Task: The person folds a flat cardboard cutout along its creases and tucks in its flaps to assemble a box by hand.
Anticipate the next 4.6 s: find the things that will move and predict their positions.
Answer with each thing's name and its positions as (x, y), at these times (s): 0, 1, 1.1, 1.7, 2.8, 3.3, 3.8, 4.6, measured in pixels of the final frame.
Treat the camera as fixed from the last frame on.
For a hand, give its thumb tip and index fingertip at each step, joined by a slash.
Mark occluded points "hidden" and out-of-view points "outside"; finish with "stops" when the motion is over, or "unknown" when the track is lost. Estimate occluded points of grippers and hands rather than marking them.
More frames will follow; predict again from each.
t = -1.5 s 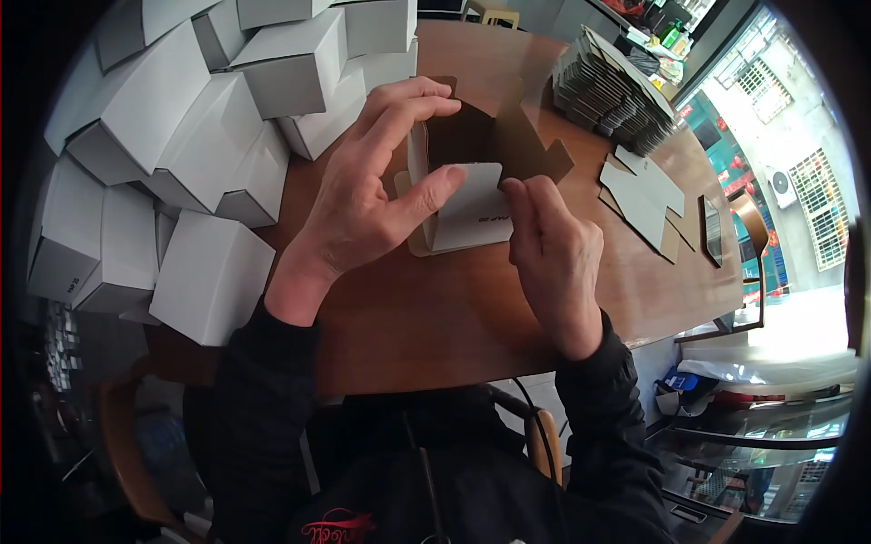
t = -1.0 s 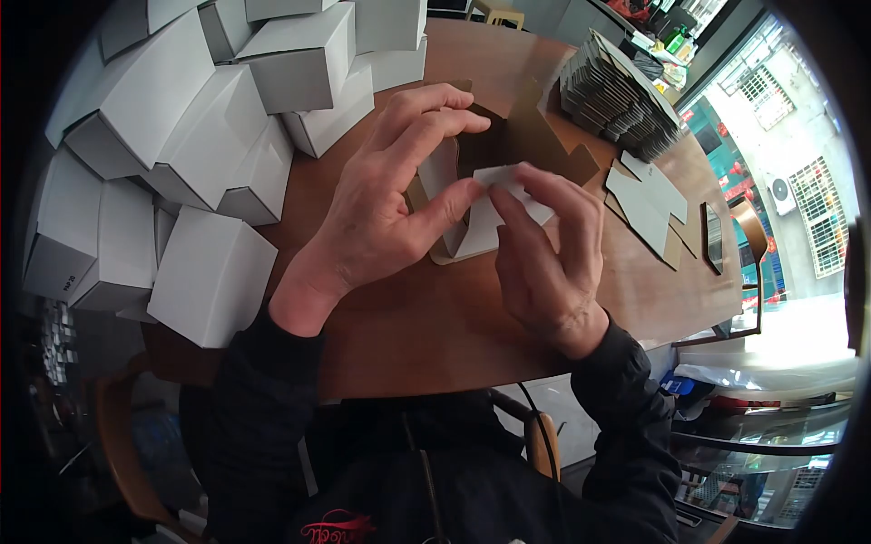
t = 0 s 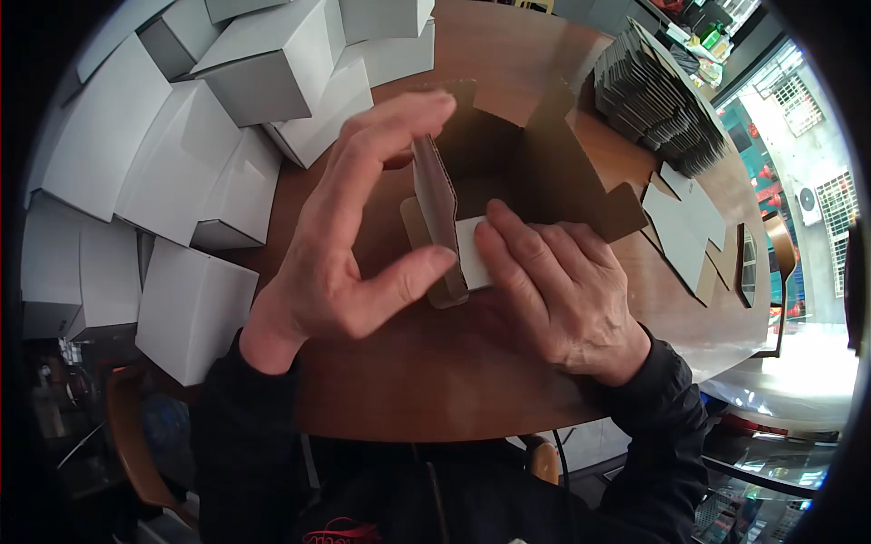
white cardboard box with brown interior: (497, 207) (511, 222) stops
left hand: (442, 243)/(463, 127) (447, 253)/(470, 176) (429, 237)/(414, 119) (450, 258)/(449, 106) (460, 272)/(488, 161) (443, 277)/(488, 165) (440, 285)/(500, 185) (448, 274)/(483, 197)
right hand: (493, 278)/(494, 233) (511, 284)/(538, 288) (517, 286)/(540, 290) (517, 291)/(539, 292) (571, 219)/(564, 238) (560, 194)/(563, 169) (545, 200)/(547, 191) (534, 228)/(530, 208)

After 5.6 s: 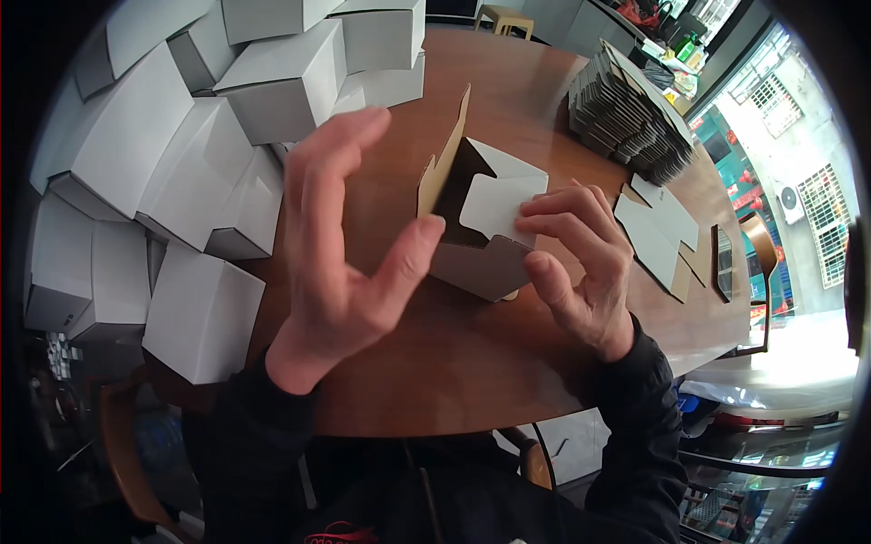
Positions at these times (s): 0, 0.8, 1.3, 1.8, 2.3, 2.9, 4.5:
white cardboard box with brown interior: (483, 222) (486, 222) (487, 221) (489, 216) (487, 217) (483, 205) (479, 203)
left hand: (436, 228)/(417, 133) (432, 232)/(425, 135) (431, 237)/(450, 141) (419, 241)/(455, 161) (422, 242)/(454, 164) (438, 241)/(457, 160) (442, 241)/(456, 158)
right hand: (503, 264)/(525, 234) (522, 219)/(518, 208) (519, 221)/(517, 211) (494, 265)/(510, 223) (491, 268)/(508, 217) (514, 243)/(504, 203) unknown

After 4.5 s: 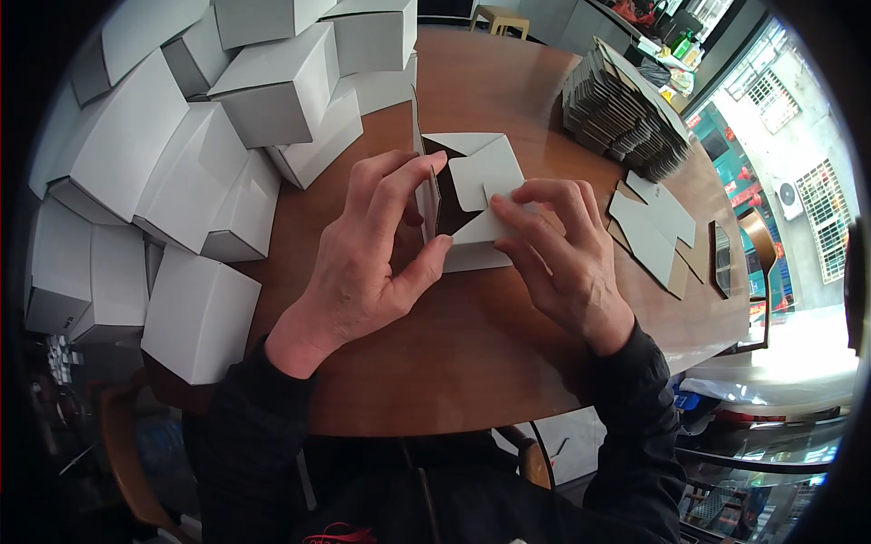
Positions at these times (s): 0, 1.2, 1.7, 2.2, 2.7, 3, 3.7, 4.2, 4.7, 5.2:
white cardboard box with brown interior: (470, 201) (464, 194) (466, 197) (471, 207) (476, 212) (477, 211) (475, 213) (476, 211) (471, 211) (496, 193)
left hand: (434, 240)/(444, 157) (430, 237)/(429, 141) (423, 220)/(417, 154) (413, 200)/(416, 218) (407, 191)/(406, 223) (413, 197)/(409, 205) (418, 208)/(438, 180) (427, 225)/(445, 190) (446, 256)/(446, 188) (456, 279)/(468, 201)

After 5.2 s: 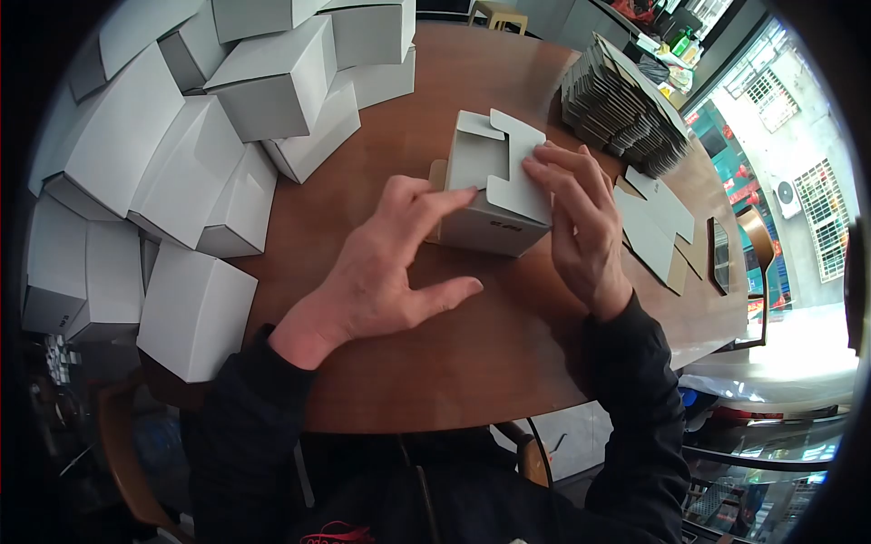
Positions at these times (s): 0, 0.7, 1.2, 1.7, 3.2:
white cardboard box with brown interior: (497, 186) (467, 210) (472, 225) (476, 227) (528, 249)
left hand: (456, 274)/(468, 194) (429, 225)/(432, 153) (444, 241)/(442, 170) (436, 226)/(427, 165) (465, 262)/(476, 217)
right hand: (541, 206)/(526, 170) (512, 238)/(501, 189) (509, 243)/(503, 188) (548, 199)/(542, 149) (585, 276)/(644, 239)

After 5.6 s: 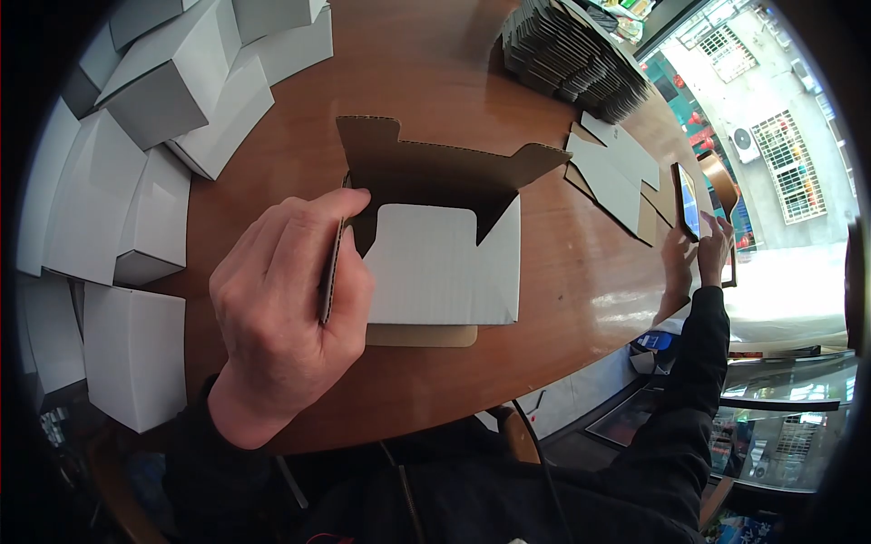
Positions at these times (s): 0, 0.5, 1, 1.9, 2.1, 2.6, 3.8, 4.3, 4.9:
white cardboard box with brown interior: hidden (433, 245) (434, 245) (432, 240) (431, 239) (417, 223) (423, 225) (425, 218) (433, 219)
right hand: (708, 237)/(703, 214) (708, 236)/(702, 212) (709, 241)/(700, 215) (658, 249)/(663, 230) (487, 351)/(492, 337) (393, 279)/(390, 189) (437, 235)/(393, 200) (410, 261)/(389, 231) (400, 282)/(399, 304)

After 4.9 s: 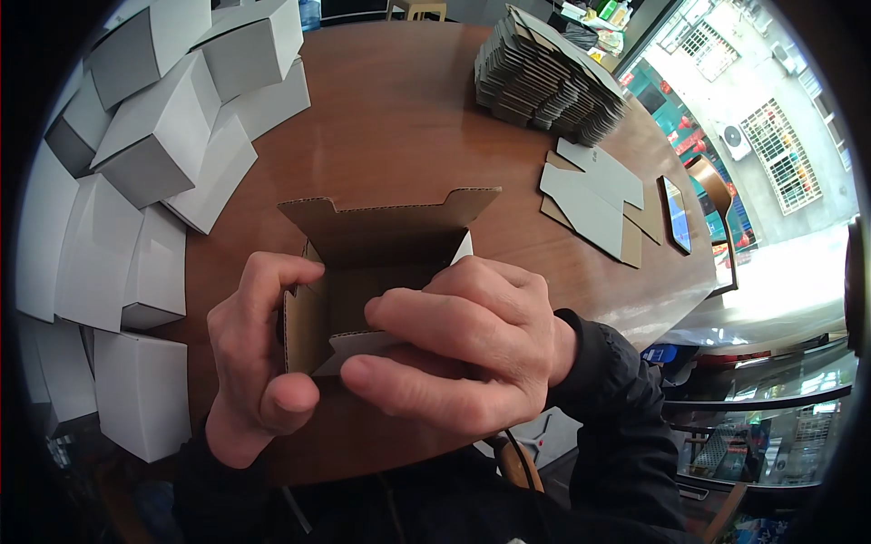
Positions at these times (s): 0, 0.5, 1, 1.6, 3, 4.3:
left hand: (306, 390)/(316, 281) (307, 347)/(312, 279) (321, 347)/(316, 298) (326, 351)/(311, 306) (395, 414)/(315, 318) (401, 398)/(309, 316)
right hand: (354, 344)/(347, 367) (368, 335)/(355, 371) (373, 336)/(361, 371) (373, 340)/(361, 375) (403, 372)/(390, 280) (429, 382)/(452, 280)

